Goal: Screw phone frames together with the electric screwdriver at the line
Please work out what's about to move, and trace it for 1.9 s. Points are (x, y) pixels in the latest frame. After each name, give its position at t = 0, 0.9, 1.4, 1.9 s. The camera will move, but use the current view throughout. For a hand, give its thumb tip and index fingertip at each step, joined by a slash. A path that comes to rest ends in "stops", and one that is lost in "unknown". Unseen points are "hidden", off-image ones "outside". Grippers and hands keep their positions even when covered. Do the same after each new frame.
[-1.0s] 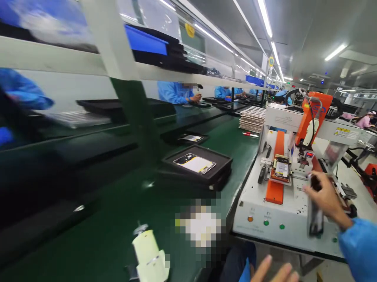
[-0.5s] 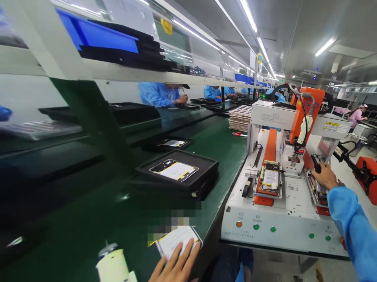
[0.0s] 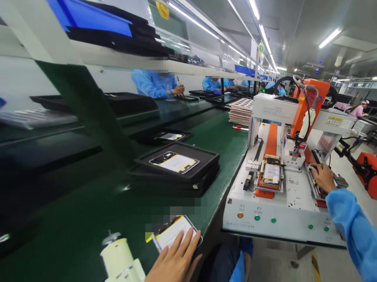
phone frame with white battery: hidden (174, 254) (169, 253) (165, 264)
right hand: (315, 168)/(316, 166) (307, 216)/(309, 223) (263, 179)/(270, 184) unknown

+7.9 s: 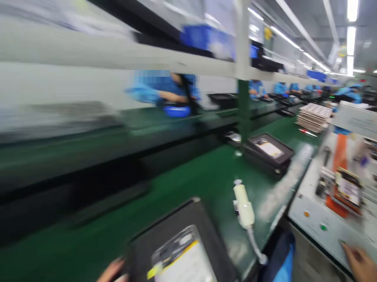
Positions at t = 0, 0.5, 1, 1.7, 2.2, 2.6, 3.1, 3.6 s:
black foam tray: (270, 149) (270, 149) (270, 149) (279, 148) (306, 146) (293, 149) (169, 225) (174, 242)
phone frame with white battery: (269, 148) (269, 148) (269, 148) hidden hidden (293, 142) (172, 221) (183, 239)
black foam tray: (109, 192) (109, 192) (86, 180) (249, 151) (263, 152) (272, 154) stops

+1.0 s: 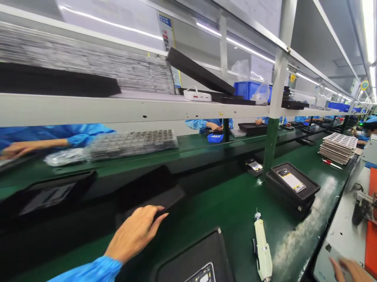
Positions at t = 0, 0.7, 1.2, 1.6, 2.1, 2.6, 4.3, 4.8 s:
black foam tray: (293, 180) (303, 180) (335, 182) (322, 187) (204, 257) (201, 281) (192, 253) (192, 253)
phone frame with white battery: (291, 179) hidden hidden (322, 180) (210, 251) (213, 276) (191, 265) (191, 265)
black foam tray: (150, 196) (273, 181) (287, 183) (296, 186) (297, 189) stops
black foam tray: (254, 167) (254, 167) (254, 167) (254, 167) (254, 167) (254, 167) (254, 167) (241, 172)
phone frame with white battery: (254, 165) (254, 165) (254, 165) (254, 165) (254, 165) (254, 165) (254, 165) (242, 170)
left hand: (167, 215)/(165, 215) (287, 214)/(288, 209) (310, 213)/(310, 209) (302, 184)/(306, 188) (189, 262)/(188, 246) outside/(190, 261) outside/(122, 258) unknown
right hand: (316, 242)/(320, 228) (310, 190)/(306, 187) (330, 181)/(328, 174) (335, 214)/(337, 202) outside/(216, 268) outside/(229, 235) (255, 271)/(259, 240) unknown

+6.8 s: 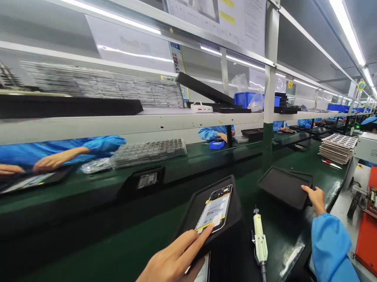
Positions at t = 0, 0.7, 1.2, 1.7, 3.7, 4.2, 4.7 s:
black foam tray: (286, 186) (301, 186) hidden hidden hidden hidden hidden
black foam tray: (211, 213) (274, 192) (289, 180) (281, 178) hidden hidden hidden
phone frame with white battery: (214, 211) (277, 192) (292, 181) (286, 180) hidden hidden hidden
left hand: (193, 249)/(214, 224) (273, 218)/(280, 207) (298, 203)/(295, 200) (274, 182)/(269, 180) unknown
right hand: (301, 185)/(307, 187) (288, 188)/(289, 180) (295, 183)/(299, 181) unknown

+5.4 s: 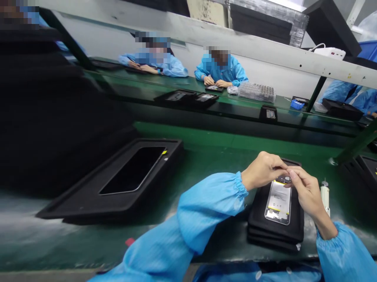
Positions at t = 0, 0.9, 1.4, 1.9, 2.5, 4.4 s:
cream electric screwdriver: (325, 199) (319, 206) (328, 204) (344, 201) (340, 202) (334, 196)
left hand: (287, 172)/(290, 173) (252, 177)/(245, 181) (286, 203)/(286, 205) (292, 216)/(289, 217) (293, 223)/(286, 217) (338, 208)/(338, 175)
right hand: (291, 172)/(282, 174) (323, 203)/(311, 197) unknown

